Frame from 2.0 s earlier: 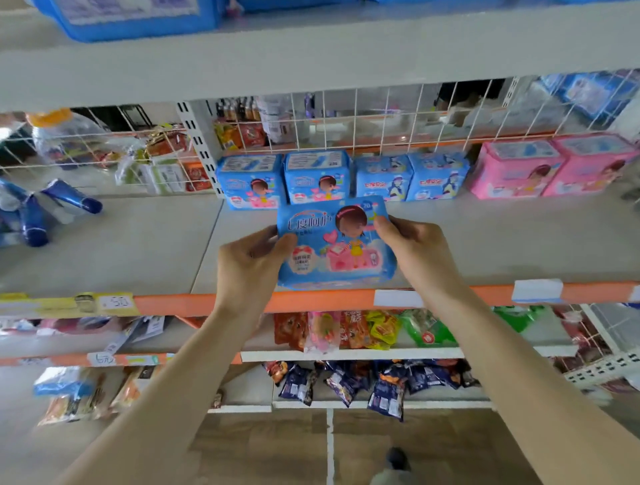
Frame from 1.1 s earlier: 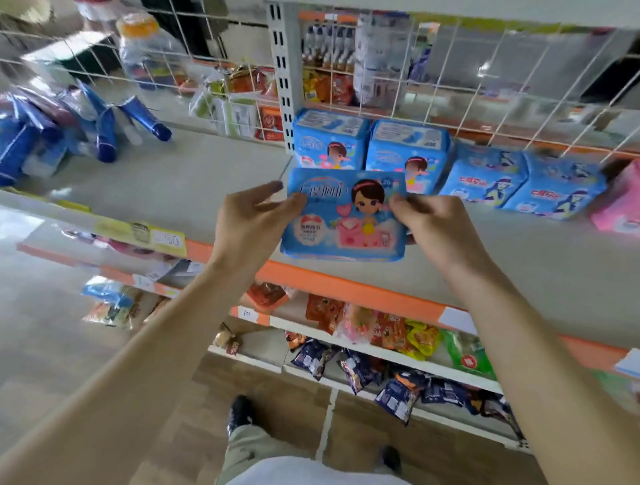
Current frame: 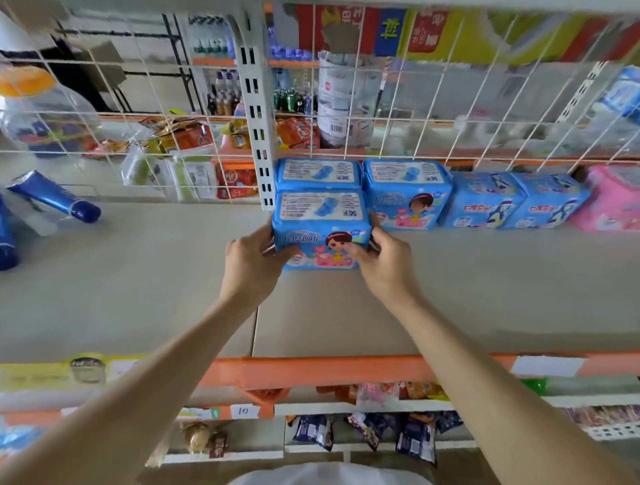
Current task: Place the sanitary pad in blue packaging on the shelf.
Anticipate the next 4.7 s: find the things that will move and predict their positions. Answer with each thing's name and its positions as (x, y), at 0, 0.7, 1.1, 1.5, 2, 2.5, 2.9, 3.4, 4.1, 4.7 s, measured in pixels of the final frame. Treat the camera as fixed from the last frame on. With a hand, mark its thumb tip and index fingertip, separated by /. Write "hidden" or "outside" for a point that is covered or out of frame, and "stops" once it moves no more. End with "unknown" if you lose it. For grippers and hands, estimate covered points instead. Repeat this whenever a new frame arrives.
left hand: (294, 247)/(288, 216) (290, 240)/(287, 232) (285, 252)/(260, 223) (318, 336)/(297, 273) outside/(481, 393) unknown
right hand: (348, 243)/(359, 221) (346, 233)/(354, 218) (346, 252)/(385, 214) (348, 316)/(377, 265) outside unknown

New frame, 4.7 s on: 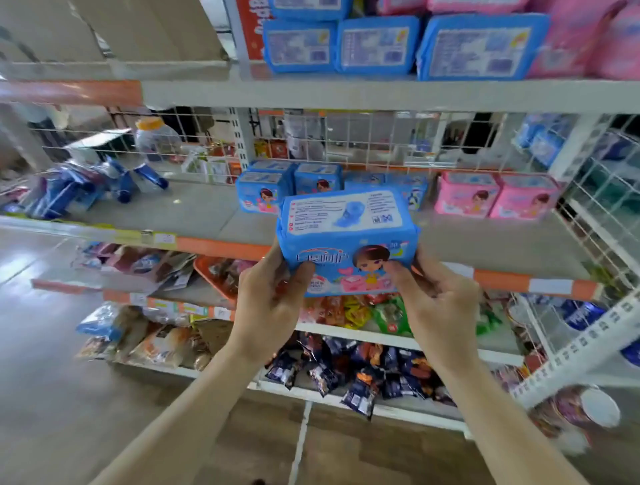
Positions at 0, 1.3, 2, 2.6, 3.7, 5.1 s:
blue sanitary pad pack with cartoon girl: (347, 242) (261, 274) (271, 278) (341, 289) (283, 243) (320, 205)
left hand: (306, 262)/(309, 234) (199, 329)/(196, 278) (214, 272)/(240, 286) (313, 302)/(295, 289) (256, 235)/(256, 236) (298, 210)/(286, 214)
right hand: (388, 263)/(395, 240) (265, 278)/(262, 280) (315, 264)/(305, 251) (388, 268)/(397, 317) (292, 231)/(298, 224) (323, 210)/(333, 201)

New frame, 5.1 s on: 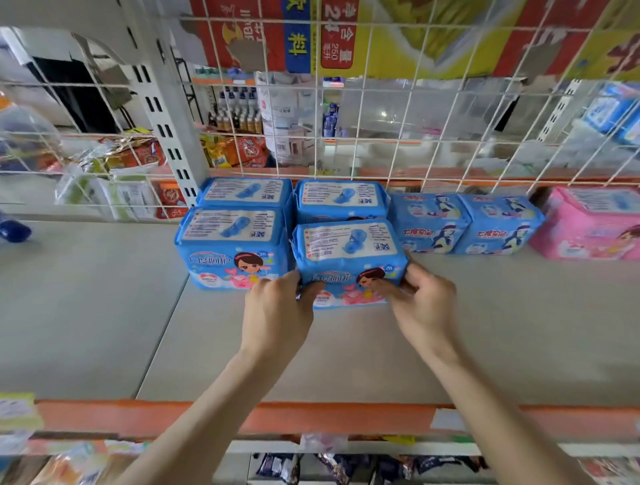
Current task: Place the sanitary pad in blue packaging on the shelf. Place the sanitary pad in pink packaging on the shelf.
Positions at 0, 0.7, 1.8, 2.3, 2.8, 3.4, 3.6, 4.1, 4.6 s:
blue sanitary pad pack with cartoon girl: (349, 262) (343, 250) stops
left hand: (316, 286)/(298, 303) (293, 266)/(296, 273) (250, 269)/(194, 242) (247, 272)/(187, 237) (237, 263)/(202, 250) (238, 267)/(203, 256) (229, 267)/(193, 239) (235, 267)/(217, 230) (222, 249)/(220, 226)
right hand: (368, 281)/(381, 259) (357, 271)/(370, 259) (352, 268)/(369, 247) (346, 270)/(377, 230) (343, 265)/(363, 236) (345, 267)/(367, 242) (351, 267)/(385, 222) (348, 265)/(369, 229) (361, 272)/(394, 228)

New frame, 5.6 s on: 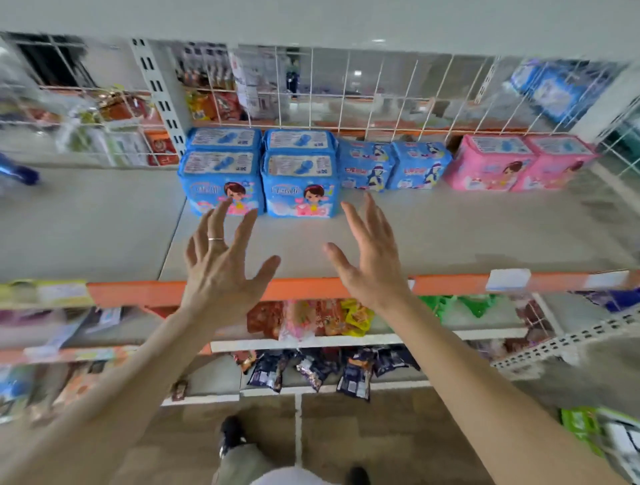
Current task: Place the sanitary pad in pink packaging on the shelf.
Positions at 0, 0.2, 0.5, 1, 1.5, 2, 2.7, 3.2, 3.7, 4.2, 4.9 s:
left hand: (276, 257)/(254, 212) (312, 293)/(282, 241) (348, 352)/(318, 284) outside/(298, 423) outside/(416, 401) unknown
right hand: (325, 241)/(346, 198) (351, 275)/(362, 224) (379, 338)/(388, 270) outside/(460, 414) outside unknown

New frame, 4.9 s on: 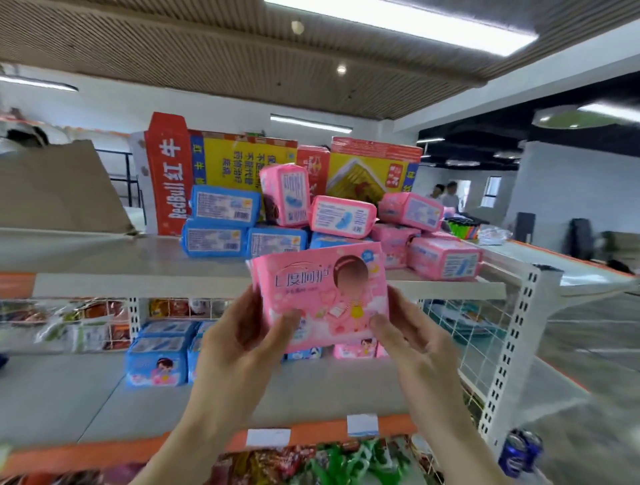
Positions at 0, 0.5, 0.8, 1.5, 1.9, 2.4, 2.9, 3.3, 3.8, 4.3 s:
pink sanitary pad pack with cartoon girl: (322, 296) (265, 366) (240, 403) (250, 427) (273, 438) (293, 435) (312, 425) (307, 413) (290, 372) (292, 389)
left hand: (297, 319)/(293, 285) (205, 414)/(201, 356) (173, 475)/(177, 421) outside/(187, 429) outside/(227, 436) (262, 456)/(257, 427) (263, 436)/(272, 447) (297, 460)/(271, 408) (250, 399)/(240, 379) (252, 380)/(247, 373)
right hand: (370, 320)/(380, 290) (267, 413)/(274, 382) (249, 460)/(266, 412) outside/(285, 434) (314, 476)/(320, 434) outside/(347, 421) (380, 471)/(375, 423) (351, 444)/(350, 410) (332, 383)/(325, 361) (325, 381)/(316, 422)

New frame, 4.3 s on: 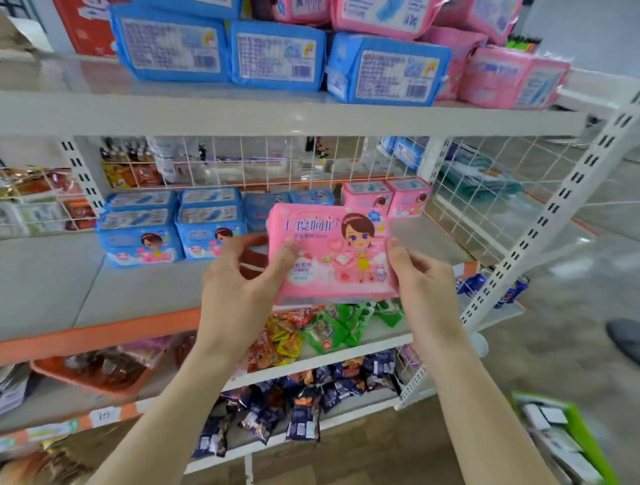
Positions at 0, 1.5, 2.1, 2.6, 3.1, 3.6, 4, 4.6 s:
pink sanitary pad pack with cartoon girl: (331, 253) (440, 234) (404, 213) (426, 213) (421, 210) stops
left hand: (294, 244)/(277, 237) (434, 233)/(424, 231) (388, 225)/(380, 229) (413, 225)/(415, 231) (409, 222)/(405, 224) (419, 218)/(404, 215) (426, 207)/(405, 196) (469, 220)/(439, 193)
right hand: (390, 238)/(380, 285) (462, 233)/(457, 236) (424, 227)/(421, 220) (441, 222)/(438, 220) (434, 217)/(434, 221) (438, 213)/(447, 207) (442, 206)/(445, 188) (488, 205)/(485, 177)

